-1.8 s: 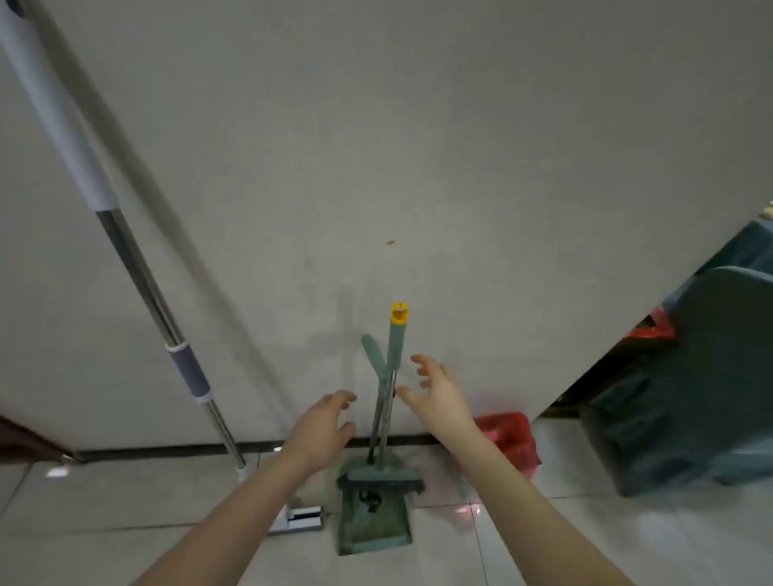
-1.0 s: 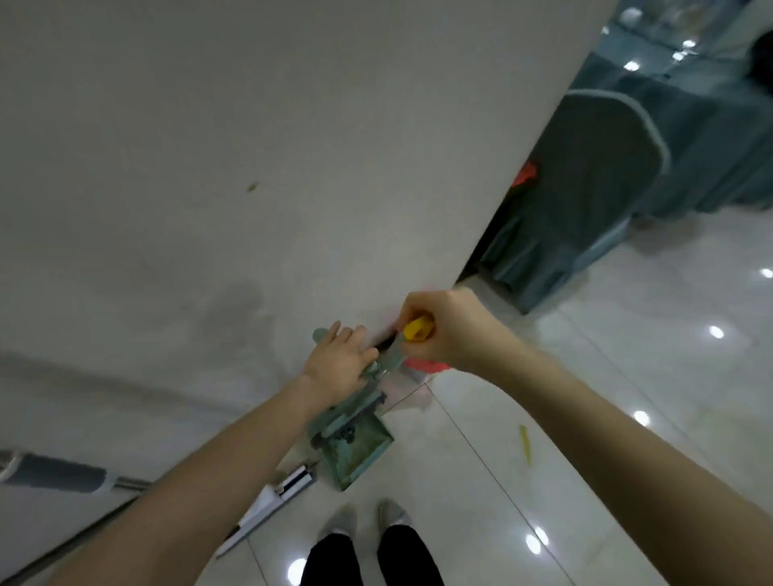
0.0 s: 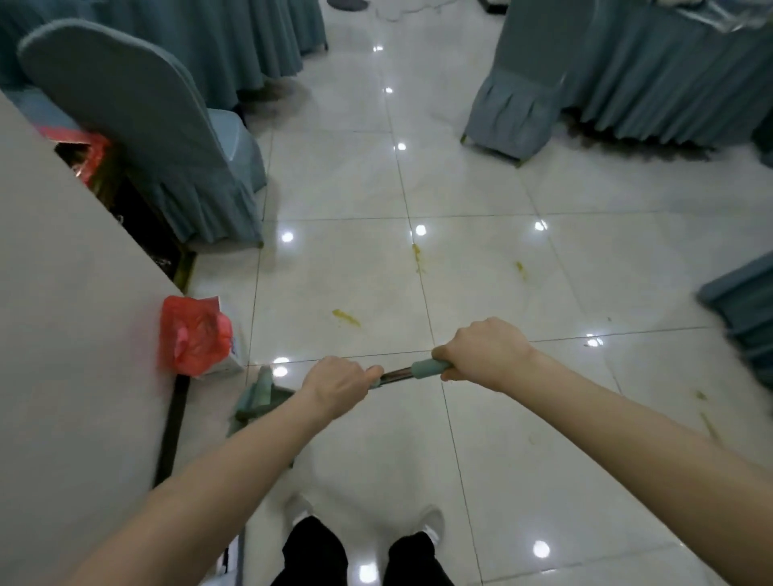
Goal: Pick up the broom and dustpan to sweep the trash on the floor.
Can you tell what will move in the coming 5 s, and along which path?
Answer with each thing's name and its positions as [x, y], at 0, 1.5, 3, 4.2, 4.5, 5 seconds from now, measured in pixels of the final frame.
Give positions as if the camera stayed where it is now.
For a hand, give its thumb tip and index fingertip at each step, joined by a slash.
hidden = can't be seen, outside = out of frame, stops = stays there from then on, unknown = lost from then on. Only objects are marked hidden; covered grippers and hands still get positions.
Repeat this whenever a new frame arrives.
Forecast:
green broom with metal handle: [386, 378] [583, 444] [615, 291] [720, 341] [696, 263] [689, 312]
green long-handled dustpan: [263, 405] [529, 425] [570, 266] [653, 256] [645, 228] [653, 236]
left hand: [360, 376]/[369, 367] [544, 363]/[533, 347] [584, 222]/[581, 212] [696, 205]/[694, 199] [680, 187]/[679, 181] [700, 198]/[699, 192]
right hand: [438, 365]/[444, 354] [694, 534]/[670, 518] [680, 318]/[661, 315] [772, 361]/[762, 367] [727, 275]/[719, 281] [733, 334]/[719, 339]

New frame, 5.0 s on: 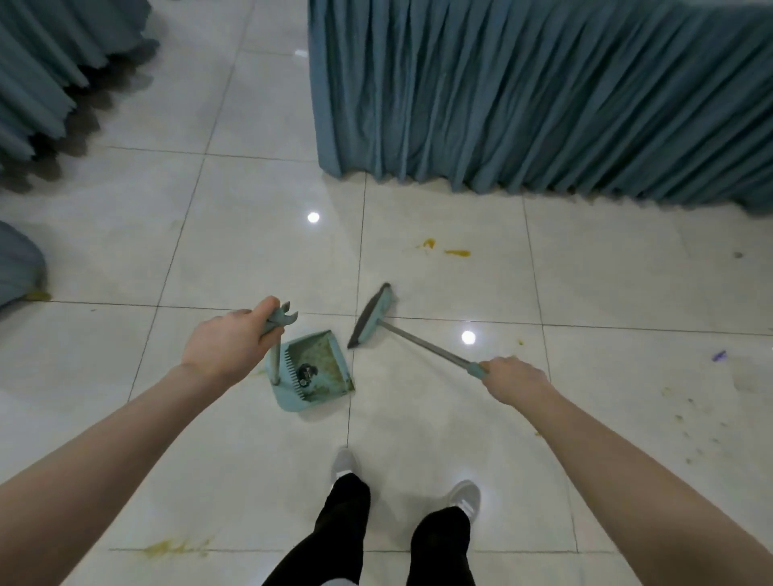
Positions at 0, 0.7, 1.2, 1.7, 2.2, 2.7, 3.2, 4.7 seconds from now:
green broom with metal handle: [418, 342] [726, 462] [743, 526] outside [771, 355] outside outside outside
green long-handled dustpan: [309, 371] [528, 446] [630, 457] [705, 393] [710, 291] [748, 252] outside outside
pile of yellow food scraps: [488, 411] [488, 411] [488, 411] outside [695, 434] stops
left hand: [280, 322]/[267, 311] [495, 376]/[478, 359] [614, 381]/[602, 364] [697, 323]/[686, 306] [704, 247]/[695, 233] [746, 214]/[743, 202] outside outside
right hand: [493, 373]/[483, 372] outside outside outside outside outside outside outside

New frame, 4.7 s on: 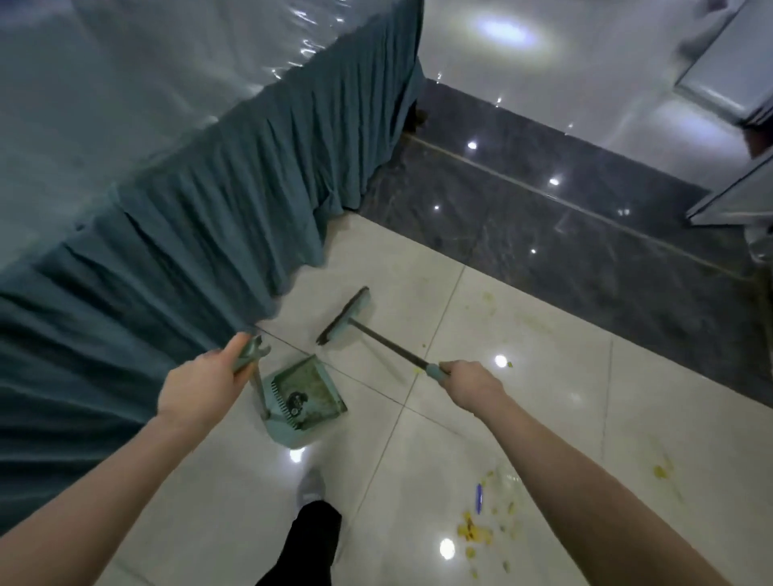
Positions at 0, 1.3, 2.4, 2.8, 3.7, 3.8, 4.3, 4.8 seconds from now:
green broom with metal handle: [383, 341] [556, 367] [588, 437] [571, 311] [560, 432] [576, 455] [560, 481] outside
green long-handled dustpan: [301, 399] [450, 266] [536, 268] [511, 234] [527, 252] [533, 264] [552, 334] [591, 438]
pile of yellow food scraps: [477, 530] [477, 530] [544, 415] [541, 372] [542, 396] [541, 408] outside outside
small colorful candy wrapper: hidden [504, 389] [497, 436] [497, 436] [497, 436] [493, 460] outside outside
left hand: [255, 359]/[242, 342] [435, 218]/[432, 206] [549, 230]/[553, 222] [524, 200]/[529, 192] [535, 231]/[543, 221] [539, 241]/[550, 231] [576, 300]/[584, 292] [624, 393]/[631, 380]
right hand: [439, 375]/[436, 374] [633, 420]/[631, 435] [622, 491]/[618, 522] [585, 358]/[574, 370] [586, 496]/[572, 506] [606, 517]/[590, 516] outside outside

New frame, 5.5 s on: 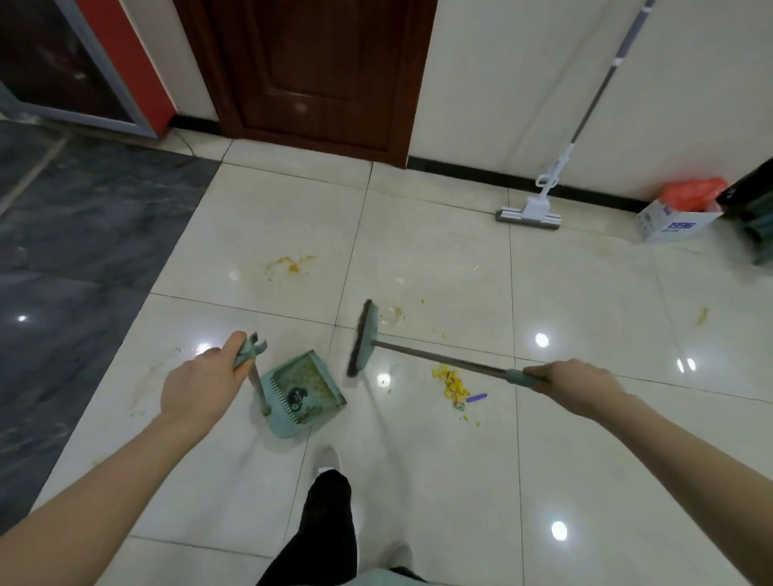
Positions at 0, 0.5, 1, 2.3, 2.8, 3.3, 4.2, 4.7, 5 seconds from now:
green broom with metal handle: [429, 356] [385, 310] [451, 314] [452, 420] [497, 418] [528, 427] [383, 511] [397, 543] [312, 566]
green long-handled dustpan: [300, 394] [268, 327] [328, 303] [321, 408] [312, 435] [364, 451] [305, 498] [258, 536] [244, 547]
pile of yellow food scraps: [453, 385] [453, 385] [453, 385] [453, 385] [437, 412] [466, 407] [310, 489] [262, 525] [245, 538]
small purple stick wrapper: [476, 398] [476, 398] [476, 398] [476, 398] [462, 410] [495, 405] [331, 515] [290, 555] [261, 563]
clear plastic scrap: [393, 315] [393, 315] [438, 329] [409, 406] [394, 430] [394, 430] [325, 469] [302, 482] [297, 484]
left hand: [248, 358]/[235, 345] [235, 312]/[224, 298] [299, 276]/[292, 265] [293, 378]/[286, 361] [280, 414]/[274, 397] [307, 439]/[295, 427] [276, 452]/[268, 436] [225, 502]/[217, 484] [222, 507]/[216, 490]
right hand: [526, 377]/[521, 376] [445, 337]/[447, 343] [534, 331]/[537, 329] [562, 469]/[524, 444] [584, 510]/[575, 483] [577, 488]/[571, 489] outside/[460, 572] outside outside

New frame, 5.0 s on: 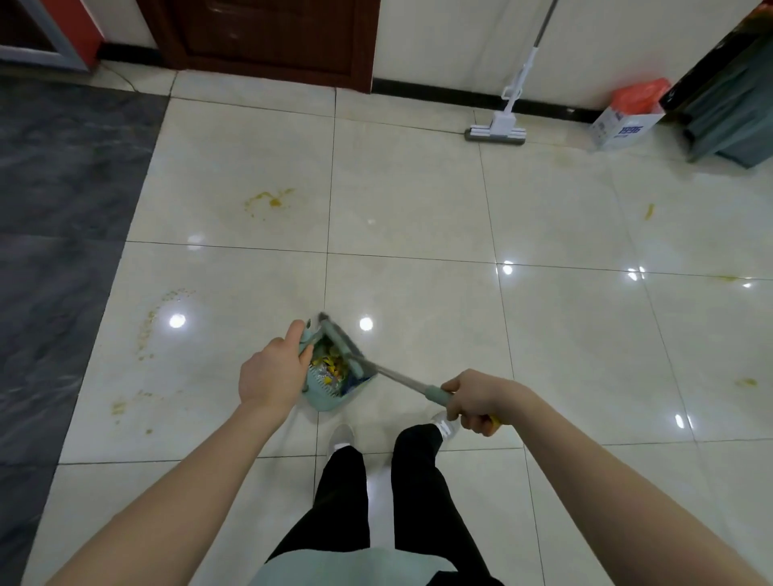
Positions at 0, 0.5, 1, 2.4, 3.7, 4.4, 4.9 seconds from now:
green broom with metal handle: [393, 376] [403, 344] [360, 369] [393, 364] [328, 493] [328, 541] [361, 512]
green long-handled dustpan: [332, 372] [312, 379] [306, 387] [317, 433] [265, 545] outside outside
pile of yellow food scraps: [331, 366] [303, 375] [295, 380] [306, 429] [249, 547] outside outside
small purple stick wrapper: [349, 381] [320, 390] [314, 391] hidden hidden hidden hidden
left hand: [307, 343]/[297, 334] [276, 361]/[263, 351] [269, 386]/[255, 372] [262, 455]/[244, 449] [236, 555]/[213, 543] outside/[190, 575] outside
right hand: [458, 416]/[445, 415] [486, 380]/[473, 372] [444, 406]/[425, 393] [470, 399]/[453, 389] [446, 515]/[426, 482] [441, 566]/[420, 527] [445, 545]/[433, 532]

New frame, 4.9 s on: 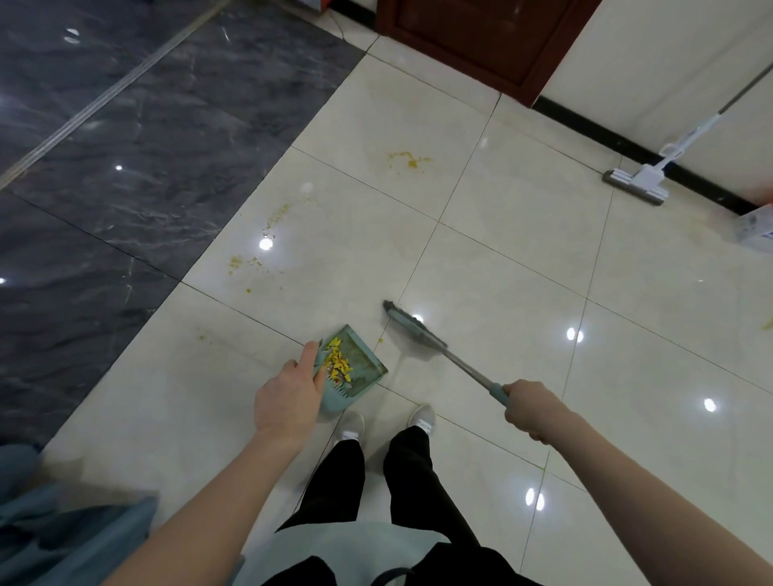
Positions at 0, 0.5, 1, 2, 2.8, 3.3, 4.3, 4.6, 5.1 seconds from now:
green broom with metal handle: [457, 360] [432, 401] [468, 393] [476, 387] outside outside outside outside outside
green long-handled dustpan: [347, 367] [349, 375] [341, 387] [350, 386] [671, 264] outside outside outside outside
pile of yellow food scraps: [337, 361] [339, 374] [331, 382] [342, 379] [667, 256] outside outside outside outside
left hand: [324, 376]/[312, 355] [326, 362]/[316, 343] [318, 387]/[307, 367] [324, 368]/[311, 359] [668, 235]/[660, 220] outside outside outside outside
right hand: [522, 405]/[508, 401] [552, 452]/[514, 426] [557, 444]/[532, 436] [583, 460]/[570, 440] outside outside outside outside outside

